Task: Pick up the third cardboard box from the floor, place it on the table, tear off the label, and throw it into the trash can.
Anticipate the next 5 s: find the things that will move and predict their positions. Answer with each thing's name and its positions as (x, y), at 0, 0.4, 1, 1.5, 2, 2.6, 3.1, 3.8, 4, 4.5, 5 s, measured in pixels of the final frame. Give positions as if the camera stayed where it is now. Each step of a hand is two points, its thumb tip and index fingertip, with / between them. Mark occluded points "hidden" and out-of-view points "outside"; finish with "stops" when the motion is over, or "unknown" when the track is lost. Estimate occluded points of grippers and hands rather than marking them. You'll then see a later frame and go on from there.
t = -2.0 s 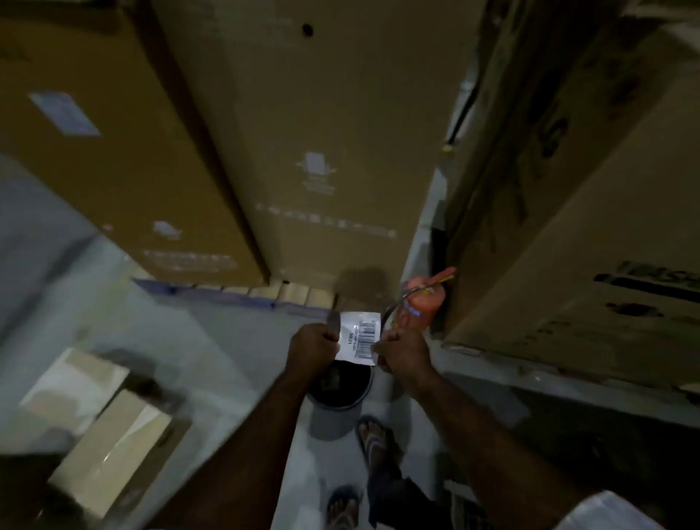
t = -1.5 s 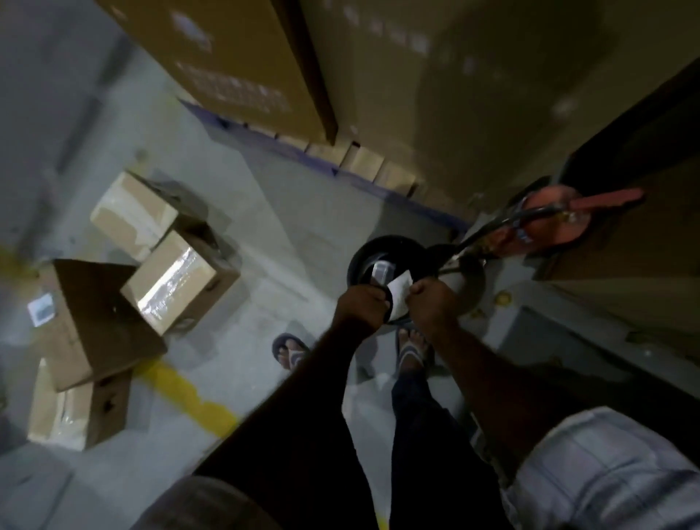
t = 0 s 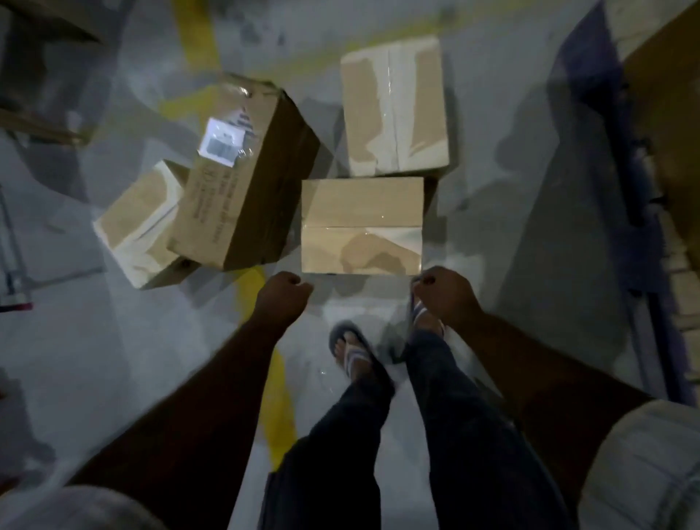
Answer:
PICO cardboard box: (363, 226) (364, 224) (369, 250) (216, 302) outside hidden hidden hidden hidden hidden hidden
small white barcode label: hidden hidden (264, 266) outside hidden hidden hidden hidden hidden hidden hidden
left hand: (311, 286)/(299, 300) (320, 275)/(318, 268) (258, 255)/(239, 225) outside unknown
right hand: (417, 287)/(418, 288) (401, 269)/(409, 255) (393, 139)/(417, 142) outside/(139, 26) unknown

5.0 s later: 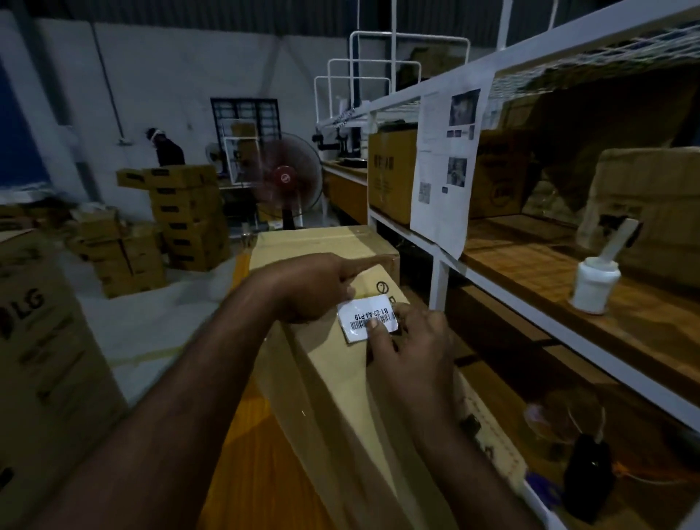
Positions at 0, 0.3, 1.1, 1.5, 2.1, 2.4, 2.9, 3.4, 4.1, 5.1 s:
PICO cardboard box: (366, 410) (339, 426) (412, 427) stops
small white barcode label: (367, 318) (301, 334) (320, 406) (319, 407) (319, 407) (319, 409) (321, 410) (322, 407) (316, 331) (299, 328)
left hand: (356, 288)/(371, 267) (280, 318)/(282, 306) (322, 393)/(315, 375) (318, 377)/(319, 383) (316, 393)/(321, 388) (312, 396)/(318, 395) (320, 417)/(323, 395) (318, 410)/(325, 395) (314, 332)/(312, 331) (295, 332)/(297, 333)
right hand: (374, 316)/(392, 302) (310, 328)/(310, 324) (320, 380)/(315, 382) (317, 380)/(318, 377) (321, 382)/(321, 384) (324, 400)/(322, 393) (329, 400)/(322, 401) (337, 396)/(331, 393) (318, 425)/(330, 420) (304, 417)/(320, 419)

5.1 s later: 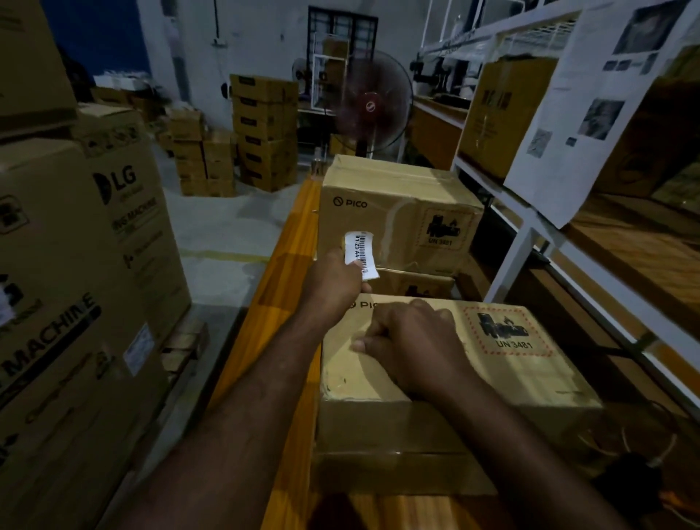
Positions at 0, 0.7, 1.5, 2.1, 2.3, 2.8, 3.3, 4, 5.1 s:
PICO cardboard box: (451, 382) (451, 382) (451, 382) (451, 382) (451, 382) (429, 366) (413, 345) (404, 341) hidden
small white barcode label: (361, 255) (359, 255) (360, 254) (360, 256) (359, 257) (360, 232) (327, 257) (348, 334) outside
left hand: (357, 258)/(358, 260) (355, 259)/(357, 258) (353, 260)/(357, 259) (355, 259)/(356, 259) (355, 259)/(356, 260) (357, 236)/(360, 235) (322, 264)/(332, 260) (343, 335)/(342, 337) outside
right hand: (351, 337)/(367, 344) (323, 323)/(341, 325) (328, 413)/(351, 339) (348, 356)/(358, 321) (317, 350)/(331, 350) (472, 309)/(501, 294) (457, 357)/(507, 303) (374, 333)/(395, 291) outside

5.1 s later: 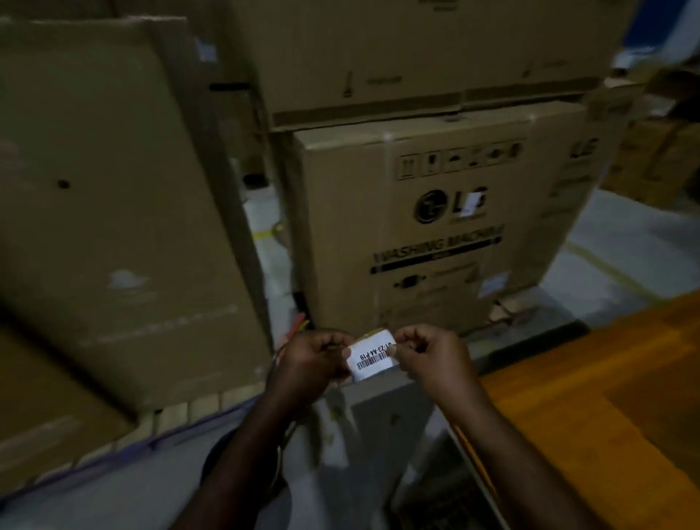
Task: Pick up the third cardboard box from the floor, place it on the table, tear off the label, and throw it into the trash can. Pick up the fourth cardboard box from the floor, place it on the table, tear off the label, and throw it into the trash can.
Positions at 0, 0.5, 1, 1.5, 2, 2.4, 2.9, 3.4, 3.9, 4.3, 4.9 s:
small white barcode label: (371, 354) (213, 394) (177, 432) (226, 453) hidden hidden hidden hidden hidden hidden hidden
left hand: (350, 356)/(356, 355) (190, 400)/(191, 386) (159, 444)/(160, 437) (201, 466)/(203, 467) (184, 466)/(187, 468) outside outside outside outside unknown
right hand: (389, 352)/(391, 352) (240, 387)/(229, 390) (202, 423)/(191, 427) (232, 441)/(232, 446) (204, 460)/(206, 469) outside outside outside outside outside unknown

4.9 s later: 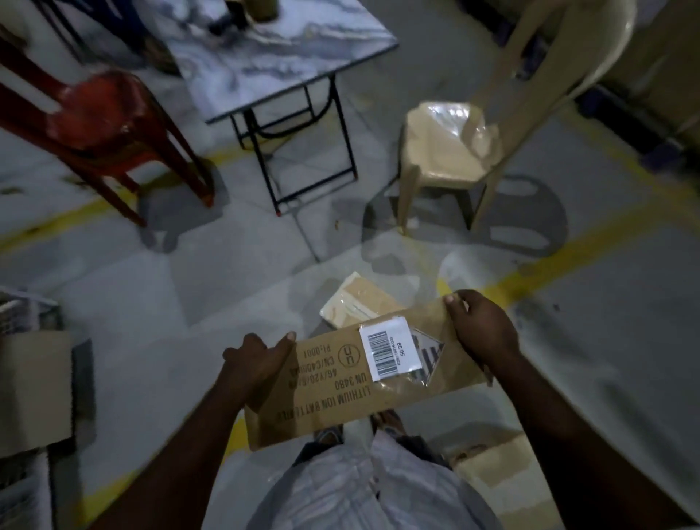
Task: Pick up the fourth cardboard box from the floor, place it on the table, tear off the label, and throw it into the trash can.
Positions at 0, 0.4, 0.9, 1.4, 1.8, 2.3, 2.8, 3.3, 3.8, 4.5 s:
lithium battery cardboard box: (363, 369) (334, 358) (190, 399) outside hidden hidden hidden hidden hidden hidden
large taped barcode label: (390, 349) (351, 324) (157, 355) outside hidden hidden hidden hidden hidden hidden
left hand: (293, 329)/(262, 352) (243, 371)/(243, 399) (61, 522)/(125, 529) outside unknown
right hand: (450, 295)/(454, 299) (376, 243)/(384, 253) (117, 249)/(148, 248) outside unknown

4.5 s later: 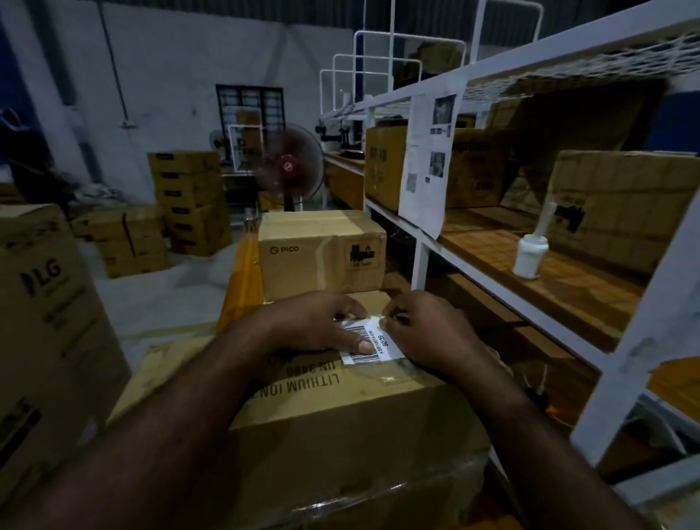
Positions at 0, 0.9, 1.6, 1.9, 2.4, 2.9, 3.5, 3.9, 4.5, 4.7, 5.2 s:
large taped barcode label: (370, 340) (371, 342) (368, 343) (369, 341) (367, 339) (370, 336) (374, 335) (379, 329) (381, 304) (364, 281) (341, 268)
left hand: (375, 346)/(371, 315) (365, 322)/(371, 315) (363, 321)/(365, 318) (358, 317)/(367, 315) (367, 327)/(366, 321) (363, 340)/(359, 331) (364, 337)/(363, 325) (366, 351)/(375, 336) (376, 331)/(381, 320) (365, 308)/(371, 299) (347, 285)/(344, 282)
right hand: (382, 317)/(382, 320) (384, 313)/(378, 306) (370, 318)/(370, 326) (374, 313)/(375, 318) (361, 323)/(363, 317) (379, 326)/(370, 323) (383, 341)/(370, 324) (385, 340)/(368, 318) (388, 306)/(380, 285) (395, 285)/(397, 286) (353, 319)/(367, 323)

